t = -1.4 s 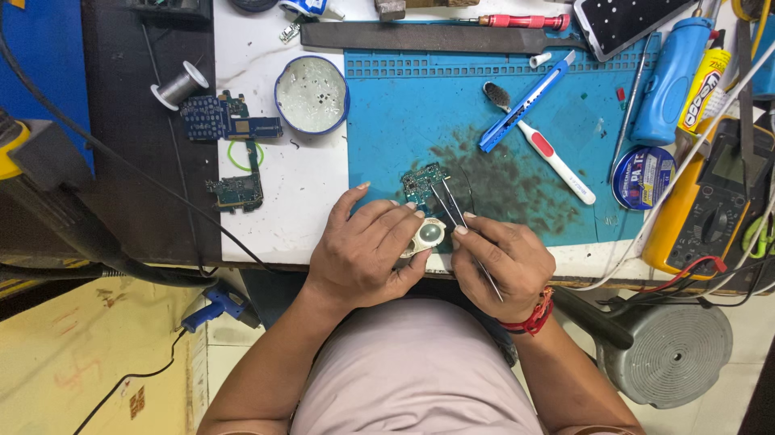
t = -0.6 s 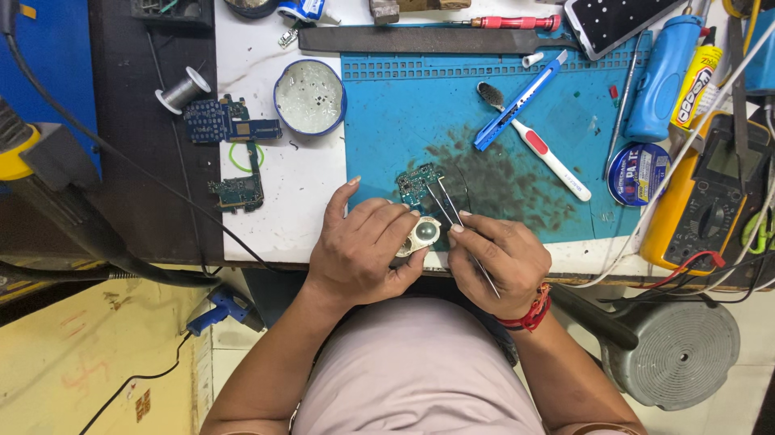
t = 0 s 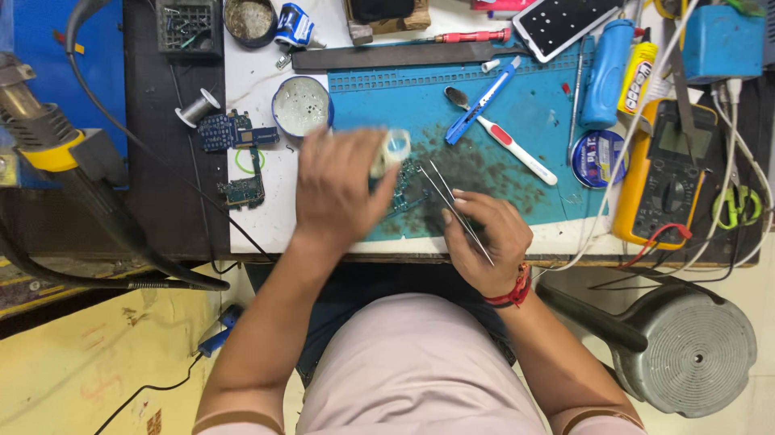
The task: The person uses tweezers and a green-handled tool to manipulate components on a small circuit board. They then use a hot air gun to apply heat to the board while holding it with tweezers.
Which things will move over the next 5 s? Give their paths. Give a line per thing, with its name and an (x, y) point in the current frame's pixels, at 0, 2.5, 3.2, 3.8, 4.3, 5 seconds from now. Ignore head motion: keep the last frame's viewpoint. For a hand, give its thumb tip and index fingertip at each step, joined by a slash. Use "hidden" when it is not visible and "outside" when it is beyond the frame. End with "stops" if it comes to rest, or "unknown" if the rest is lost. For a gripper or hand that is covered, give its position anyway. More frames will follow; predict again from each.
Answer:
white folding magnifier loupe: (390, 153) (372, 122) stops
metal tweezers: (458, 215) (361, 197) (351, 210) (353, 212) (353, 209) (357, 206)
green-handled soldering iron: hidden (728, 160) (456, 234) (450, 231) stops
left hand: (393, 168)/(381, 131) (381, 194)/(372, 184) stops
right hand: (450, 213)/(460, 204) (772, 160)/outside (440, 221)/(449, 217) (433, 221)/(441, 215) stops

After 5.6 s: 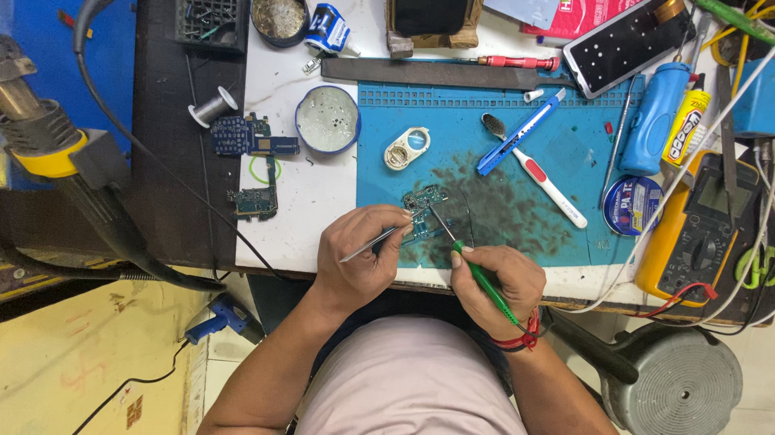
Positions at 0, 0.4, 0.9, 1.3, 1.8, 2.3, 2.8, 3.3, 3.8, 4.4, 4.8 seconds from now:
metal tweezers: (380, 237) (381, 238) (382, 239) (382, 241) (380, 242) (381, 241) (381, 240) (382, 240) (381, 239) (328, 218) (329, 219)
green-handled soldering iron: (475, 269) (477, 270) (475, 270) (475, 271) (473, 270) (472, 269) (472, 269) (470, 269) (472, 271) (442, 219) (455, 231)
left hand: (407, 225)/(406, 221) (408, 225)/(405, 222) (408, 227)/(403, 223) (407, 227)/(404, 225) (407, 229)/(404, 223) (408, 229)/(404, 223) (408, 227)/(403, 222) (408, 227)/(404, 223) (407, 226)/(404, 223) (360, 212)/(349, 201) (364, 213)/(354, 203)
right hand: (457, 257)/(467, 253) (460, 254)/(471, 254) (459, 254)/(470, 253) (459, 255)/(470, 254) (458, 257)/(467, 254) (457, 257)/(466, 255) (457, 256)/(466, 254) (455, 257)/(465, 255) (458, 258)/(467, 256) (427, 255)/(426, 195) (407, 254)/(439, 207)

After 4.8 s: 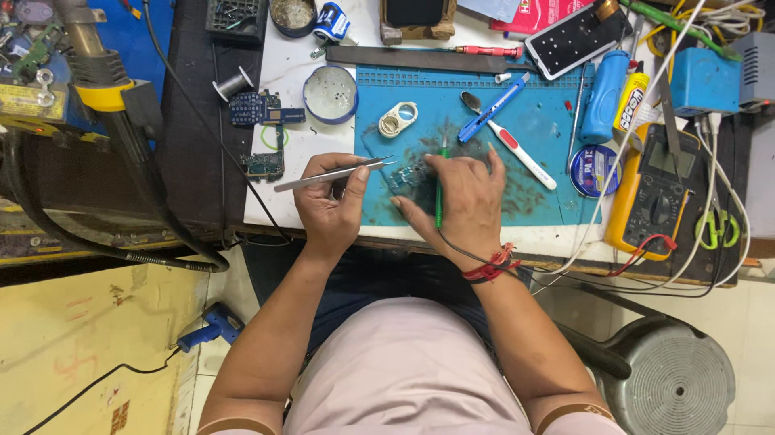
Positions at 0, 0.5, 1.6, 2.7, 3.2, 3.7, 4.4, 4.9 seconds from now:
metal tweezers: (334, 175) (337, 176) (355, 185) (380, 206) stops
green-handled soldering iron: (440, 181) (436, 191) (459, 193) (464, 220) stops
small green circuit board: (412, 179) (399, 191) (405, 159) stops
left hand: (364, 169)/(355, 162) (366, 173)/(358, 165) (381, 177)/(379, 169) (400, 193)/(398, 186) stops
right hand: (401, 205)/(426, 160) (419, 225)/(421, 179) (455, 196)/(453, 175) (448, 210)/(453, 207) stops

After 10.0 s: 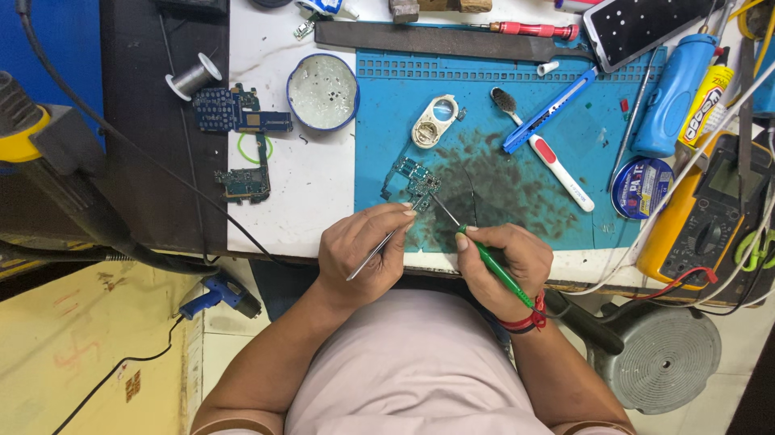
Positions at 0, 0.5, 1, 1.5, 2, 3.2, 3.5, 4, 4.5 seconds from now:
metal tweezers: (385, 240) (384, 241) (382, 243) (382, 240) (370, 229) stops
left hand: (408, 220)/(406, 216) (408, 221)/(404, 216) (408, 221)/(406, 217) (405, 221)/(403, 217) (396, 214)/(392, 208) stops

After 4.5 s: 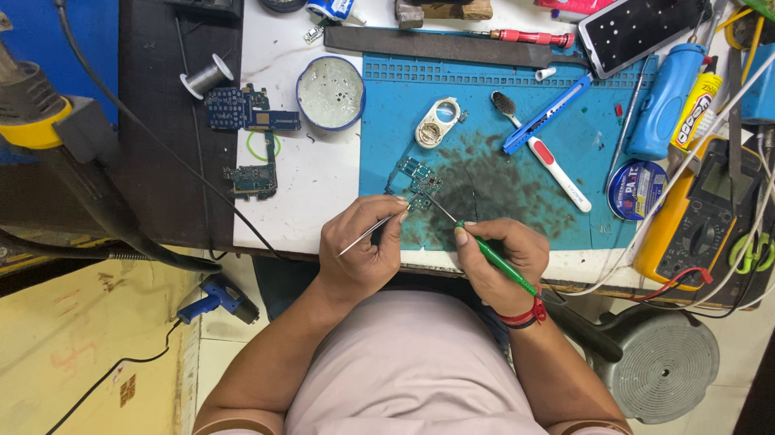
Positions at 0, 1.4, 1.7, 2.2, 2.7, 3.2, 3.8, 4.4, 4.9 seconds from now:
metal tweezers: (377, 225) (377, 224) (378, 224) (378, 223) (376, 226) (350, 209) (324, 199) (328, 203) (353, 221)
green-handled soldering iron: (482, 245) (485, 246) (486, 246) (487, 246) (486, 246) (491, 232) (472, 201) (461, 183) (475, 187)
small green circuit board: (418, 182) (418, 182) (418, 182) (418, 182) (418, 182) (418, 182) (424, 182) (423, 177) (448, 177)
left hand: (401, 212)/(400, 206) (401, 212)/(400, 206) (402, 213)/(400, 206) (402, 213)/(401, 206) (402, 214)/(400, 207) (383, 203)/(377, 188) (355, 199)/(349, 187) (360, 201)/(351, 190) (384, 212)/(377, 202)
right hand: (463, 230)/(469, 229) (466, 230)/(472, 230) (468, 230)/(474, 231) (469, 229)/(477, 231) (468, 230)/(474, 230) (451, 225)/(474, 197) (439, 209)/(460, 172) (405, 210)/(453, 160) (428, 203)/(461, 166)

